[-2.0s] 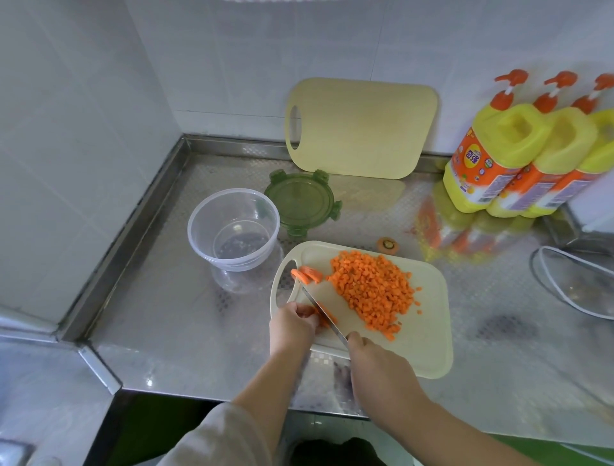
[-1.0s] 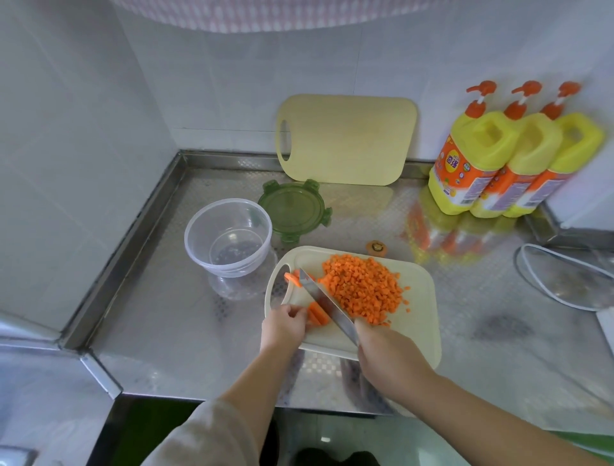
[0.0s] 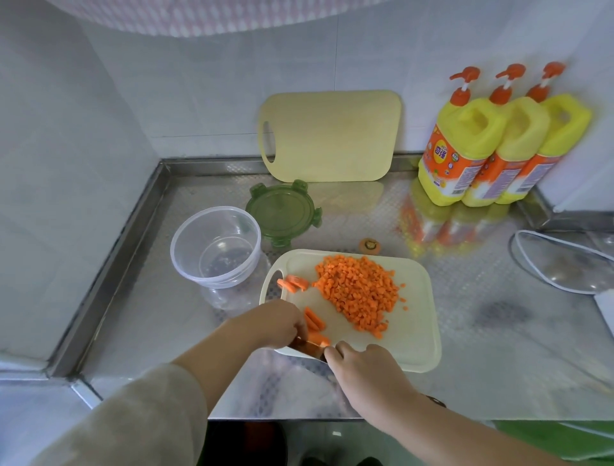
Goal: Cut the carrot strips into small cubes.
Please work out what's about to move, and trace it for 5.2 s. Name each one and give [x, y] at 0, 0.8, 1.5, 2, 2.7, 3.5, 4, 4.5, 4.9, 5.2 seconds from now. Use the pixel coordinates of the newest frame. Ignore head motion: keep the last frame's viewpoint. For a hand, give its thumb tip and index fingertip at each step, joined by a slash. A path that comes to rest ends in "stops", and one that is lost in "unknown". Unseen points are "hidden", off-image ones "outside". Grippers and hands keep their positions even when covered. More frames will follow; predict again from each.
steel cleaver with black handle: [317, 352] [368, 327] [353, 327] [353, 338] [352, 336] [348, 334] stops
left hand: [288, 326]/[300, 342] [305, 327]/[318, 307] [325, 330]/[309, 307] [321, 333]/[303, 306] [326, 326]/[304, 310] [317, 323]/[307, 311] [309, 321]/[307, 308] [315, 323]/[307, 318] [328, 334]/[307, 301] [318, 328]/[304, 298]
right hand: [362, 411]/[349, 378] [390, 336]/[391, 342] [372, 340]/[372, 344] [371, 353]/[364, 346] [373, 351]/[368, 352] [363, 349]/[364, 351] [362, 348]/[358, 347] [363, 350]/[364, 358] [363, 351]/[362, 355] [361, 349]/[357, 349]

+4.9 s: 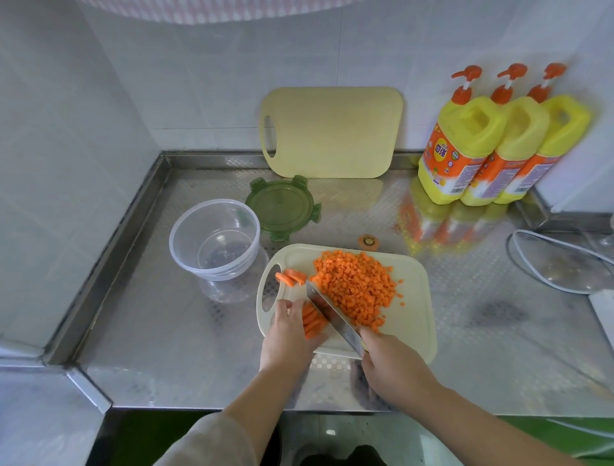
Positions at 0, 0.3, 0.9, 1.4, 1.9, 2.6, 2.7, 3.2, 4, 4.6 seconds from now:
steel cleaver with black handle: [343, 326] [344, 326] [338, 321] [341, 321] [342, 320] [341, 314] [338, 317] [331, 325] [332, 323] [325, 325]
left hand: [325, 327]/[304, 295] [315, 321]/[302, 291] [314, 324]/[301, 297] [319, 311]/[306, 305] [327, 322]/[302, 296] [319, 316]/[304, 299] [317, 316]/[305, 299] [316, 311]/[305, 307] [314, 315]/[307, 307] [309, 314]/[305, 316]
right hand: [360, 344]/[359, 348] [358, 342]/[353, 342] [352, 345]/[347, 340] [357, 337]/[357, 340] [357, 336]/[356, 340] [360, 329]/[359, 333] [358, 333]/[355, 337] [351, 350]/[342, 328] [351, 342]/[346, 337] [347, 348]/[338, 329]

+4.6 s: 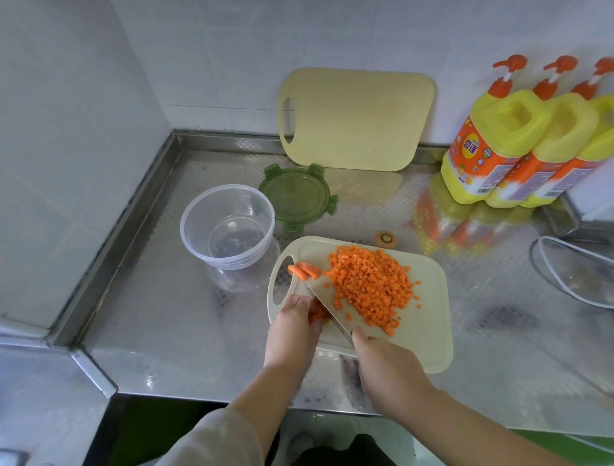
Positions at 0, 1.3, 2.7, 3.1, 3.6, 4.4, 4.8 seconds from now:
steel cleaver with black handle: [339, 324] [333, 321] [326, 321] [332, 316] [324, 321] stops
left hand: [322, 311]/[317, 313] [321, 309]/[313, 316] [306, 309]/[312, 315] [303, 310]/[303, 313] [300, 308]/[303, 309] [298, 310]/[300, 313] [300, 304]/[301, 305]
right hand: [362, 350]/[352, 329] [352, 346]/[340, 310] [348, 344]/[333, 310] [352, 333]/[338, 298] [346, 347]/[333, 317] [341, 342]/[334, 318] [341, 347]/[333, 326]

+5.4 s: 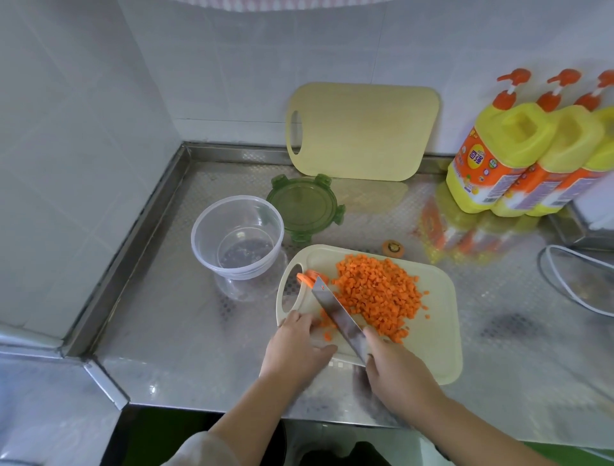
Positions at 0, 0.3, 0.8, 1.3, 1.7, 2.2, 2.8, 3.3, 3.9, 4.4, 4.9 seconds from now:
steel cleaver with black handle: [347, 326] [369, 315] [343, 328] [366, 318] [361, 306] [396, 293] [401, 294] [398, 299] [395, 299] [383, 302] [386, 307]
bunch of carrot strips: [326, 320] [340, 311] hidden hidden hidden hidden hidden hidden hidden hidden hidden
small stack of carrot slices: [310, 279] [310, 279] [310, 279] [317, 272] [304, 282] [321, 298] [341, 318] [339, 323] [349, 322] [316, 320] [317, 321]
left hand: [330, 337]/[318, 324] [334, 322]/[333, 315] [294, 285]/[301, 284] [308, 270]/[318, 268] [311, 287]/[307, 276] [344, 303]/[339, 266] [331, 303]/[331, 272] [337, 314]/[335, 300] [355, 322]/[344, 306] [314, 316]/[310, 318] [316, 315]/[312, 299]
right hand: [365, 349]/[355, 323] [386, 335]/[379, 325] [363, 343]/[351, 327] [383, 333]/[375, 324] [381, 322]/[370, 314] [410, 309]/[398, 289] [421, 312]/[400, 281] [420, 317]/[403, 303] [415, 316]/[400, 305] [403, 320]/[391, 309] [404, 323]/[390, 313]

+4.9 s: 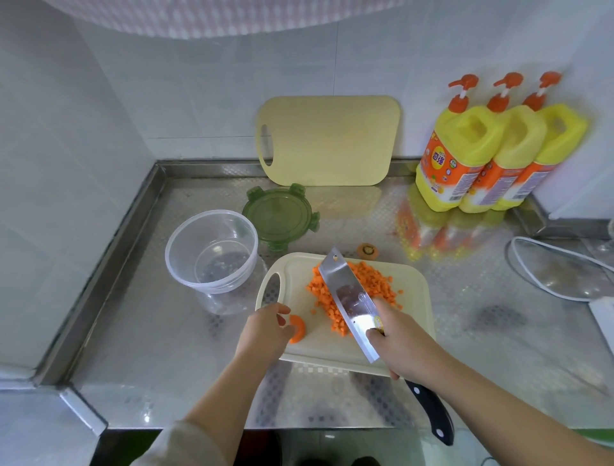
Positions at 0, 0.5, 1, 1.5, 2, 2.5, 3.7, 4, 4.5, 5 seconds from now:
steel cleaver with black handle: [357, 308] [357, 310] [350, 313] [349, 312] [346, 316] [323, 325] [317, 317] [331, 315] [317, 321] [314, 325]
small stack of carrot slices: [296, 329] [296, 327] [295, 330] [302, 324] [310, 334] [301, 329] [305, 319] stops
left hand: [294, 322]/[289, 307] [293, 309]/[292, 308] [294, 338]/[302, 330] [296, 324]/[291, 308] [292, 329]/[303, 330] [303, 322]/[296, 324] [302, 317]/[301, 313] [301, 317]/[300, 312] [299, 316]/[300, 313] [305, 313]/[302, 315]
right hand: [375, 323]/[362, 314] [374, 324]/[363, 311] [370, 327]/[358, 318] [369, 329]/[356, 316] [367, 330]/[351, 317] [341, 341]/[332, 330] [333, 345]/[320, 320] [341, 337]/[335, 317] [337, 343]/[323, 314] [327, 357]/[323, 315]

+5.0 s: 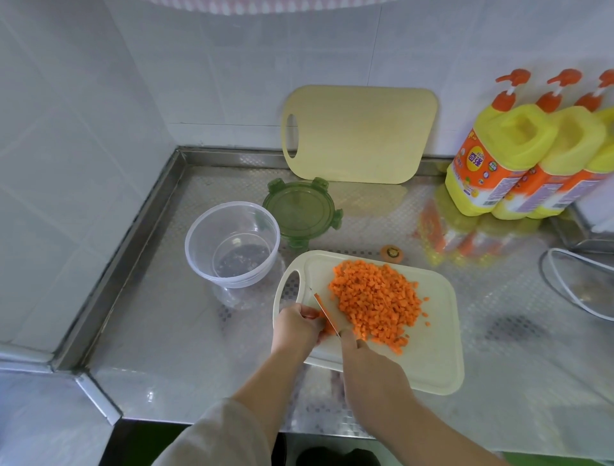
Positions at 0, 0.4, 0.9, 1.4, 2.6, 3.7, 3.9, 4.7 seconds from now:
steel cleaver with black handle: [336, 330] [336, 326] [336, 327] [333, 331] [369, 302] [360, 301] [352, 317] [382, 320]
left hand: [325, 315]/[321, 316] [319, 319]/[319, 313] [321, 321]/[320, 317] [323, 317]/[322, 318] [313, 306]/[329, 290] [324, 337]/[311, 308] [286, 312]/[294, 306] [356, 303]/[353, 299]
right hand: [349, 364]/[346, 319] [348, 360]/[341, 325] [354, 351]/[344, 323] [342, 361]/[343, 316] [385, 319]/[379, 310] [374, 316]/[363, 298] [402, 342]/[367, 317] [445, 348]/[406, 315]

